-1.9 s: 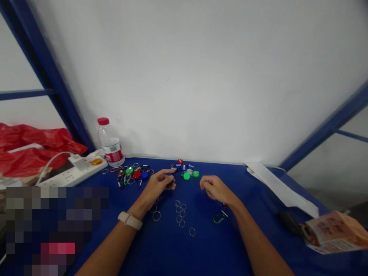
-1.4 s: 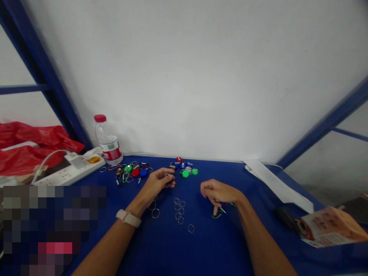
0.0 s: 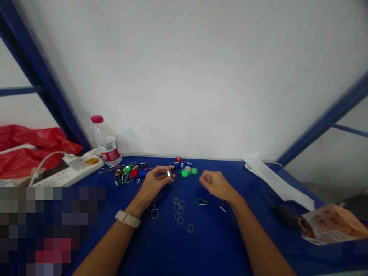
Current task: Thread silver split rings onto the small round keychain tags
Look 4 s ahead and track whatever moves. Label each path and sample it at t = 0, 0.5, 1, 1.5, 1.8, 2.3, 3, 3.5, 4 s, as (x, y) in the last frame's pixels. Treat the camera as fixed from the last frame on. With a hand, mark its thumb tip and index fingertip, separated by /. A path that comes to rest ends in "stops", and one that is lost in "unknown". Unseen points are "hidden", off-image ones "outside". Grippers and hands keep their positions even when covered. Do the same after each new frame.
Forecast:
black round keychain tag: (168, 174) (159, 169) (158, 171) (159, 173) (164, 173) (168, 177) stops
silver split ring: (155, 214) (155, 214) (164, 218) (164, 220) (172, 199) (178, 183) stops
left hand: (174, 177)/(170, 170) (167, 170)/(160, 164) (167, 171)/(161, 165) (170, 172)/(164, 167) (173, 175)/(167, 169) (177, 179)/(170, 173) (178, 178)/(170, 174) stops
right hand: (200, 179)/(202, 184) (171, 210)/(167, 207) (161, 225)/(164, 221) (166, 218)/(165, 217) (172, 198)/(172, 199) (181, 183)/(182, 185) stops

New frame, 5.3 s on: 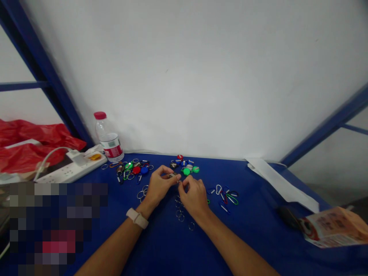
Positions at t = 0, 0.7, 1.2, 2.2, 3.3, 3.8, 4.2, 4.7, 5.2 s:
black round keychain tag: (171, 176) (173, 174) (171, 174) (171, 173) (172, 172) (173, 172) (174, 173) (175, 172) (154, 162)
silver split ring: (179, 181) (178, 180) (176, 180) (177, 179) (182, 178) (182, 177) (183, 176) (185, 177) (180, 173)
left hand: (182, 176)/(172, 173) (183, 177)/(173, 172) (181, 175)/(172, 172) (181, 175)/(173, 171) (180, 174)/(172, 169) (180, 174)/(174, 169) (182, 177)/(175, 171) (182, 176)/(176, 170) (163, 162)/(155, 160)
right hand: (182, 182)/(183, 186) (181, 183)/(182, 186) (179, 185)/(175, 186) (177, 184)/(179, 180) (184, 177)/(183, 185) (182, 178)/(182, 186) (184, 180)/(186, 188) (186, 175)/(189, 189) (190, 172)/(193, 186)

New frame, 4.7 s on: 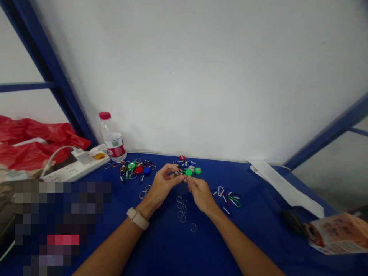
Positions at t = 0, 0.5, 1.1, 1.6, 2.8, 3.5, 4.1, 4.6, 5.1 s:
black round keychain tag: (177, 173) (157, 162) (168, 170) (154, 164) (173, 182) (173, 174) (163, 167) (160, 166) (138, 163)
silver split ring: (187, 178) (183, 174) (177, 169) (162, 165) (184, 182) (177, 172) (172, 164) (168, 167) (160, 168)
left hand: (185, 177)/(178, 171) (165, 162)/(157, 161) (175, 171)/(167, 164) (164, 163)/(156, 159) (182, 185)/(183, 178) (177, 177)/(175, 170) (169, 168)/(166, 162) (165, 167)/(162, 162) (143, 162)/(140, 157)
right hand: (188, 176)/(191, 190) (192, 173)/(195, 187) (192, 174)/(195, 186) (191, 176)/(195, 187) (191, 178)/(197, 188) (195, 174)/(198, 179) (206, 167)/(209, 171) (204, 169)/(207, 175) (203, 169)/(206, 176)

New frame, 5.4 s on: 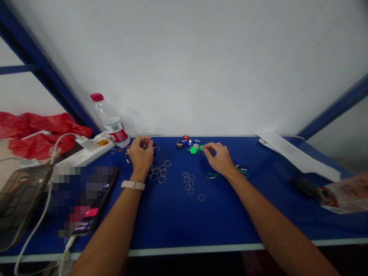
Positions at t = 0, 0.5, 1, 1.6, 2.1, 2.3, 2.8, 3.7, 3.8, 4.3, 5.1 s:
green round keychain tag: (193, 150) (184, 162) (181, 154) (178, 151) (179, 152) (181, 155) (185, 159) (188, 162) (188, 162) (189, 162) (162, 144)
small silver split ring: (192, 177) (192, 177) (192, 177) (191, 176) (193, 168) (191, 163) (190, 161) (191, 160) (191, 160) (194, 158) hidden
left hand: (152, 141)/(150, 139) (185, 165)/(184, 154) (183, 157)/(185, 152) (178, 149)/(182, 145) (183, 158)/(184, 145) (184, 160)/(185, 146) (188, 165)/(190, 152) (193, 167)/(196, 162) (192, 167)/(196, 163) (192, 167)/(195, 161) (167, 145)/(164, 139)
right hand: (204, 150)/(202, 150) (199, 155)/(194, 151) (198, 159)/(197, 160) (192, 177)/(193, 177) (194, 167)/(194, 168) (193, 161)/(191, 160) (191, 161)/(191, 162) (193, 161)/(192, 162) (193, 162)/(192, 163) (197, 157)/(196, 158) (180, 180)/(174, 175)

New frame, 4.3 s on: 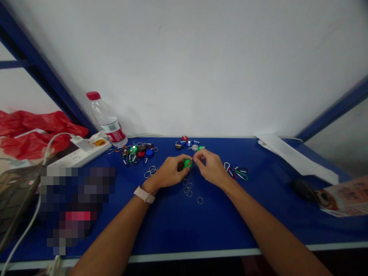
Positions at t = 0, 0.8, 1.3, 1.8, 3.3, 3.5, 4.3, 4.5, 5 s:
green round keychain tag: (187, 163) (160, 144) (163, 145) (166, 146) (177, 150) (179, 151) stops
small silver split ring: (193, 159) hidden hidden hidden hidden hidden (185, 158) stops
silver split ring: (160, 182) (160, 182) (167, 191) (177, 198) (192, 162) (190, 163) (188, 162) stops
left hand: (191, 168)/(194, 162) (165, 146)/(162, 139) (168, 148)/(166, 141) (170, 150)/(169, 142) (182, 154)/(181, 146) (184, 156)/(183, 147) (186, 159)/(182, 150) stops
right hand: (196, 158)/(195, 159) (179, 181)/(173, 177) (170, 196)/(167, 189) (178, 204)/(177, 195) (191, 162)/(189, 158) (190, 162)/(188, 161) stops

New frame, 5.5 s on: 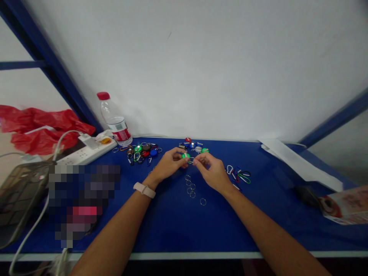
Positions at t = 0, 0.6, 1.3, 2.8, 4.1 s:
green round keychain tag: (186, 156) (189, 164) hidden (203, 162) (209, 163)
silver split ring: (191, 161) (194, 160) (193, 161) (190, 163) (171, 150)
left hand: (190, 159)/(186, 155) (192, 159)/(191, 156) (193, 159)/(192, 159) (189, 162)/(190, 163) (169, 146)/(168, 148)
right hand: (194, 161)/(195, 161) (196, 159)/(197, 159) (189, 166)/(188, 162) (198, 159)/(199, 167) (201, 162)/(203, 167)

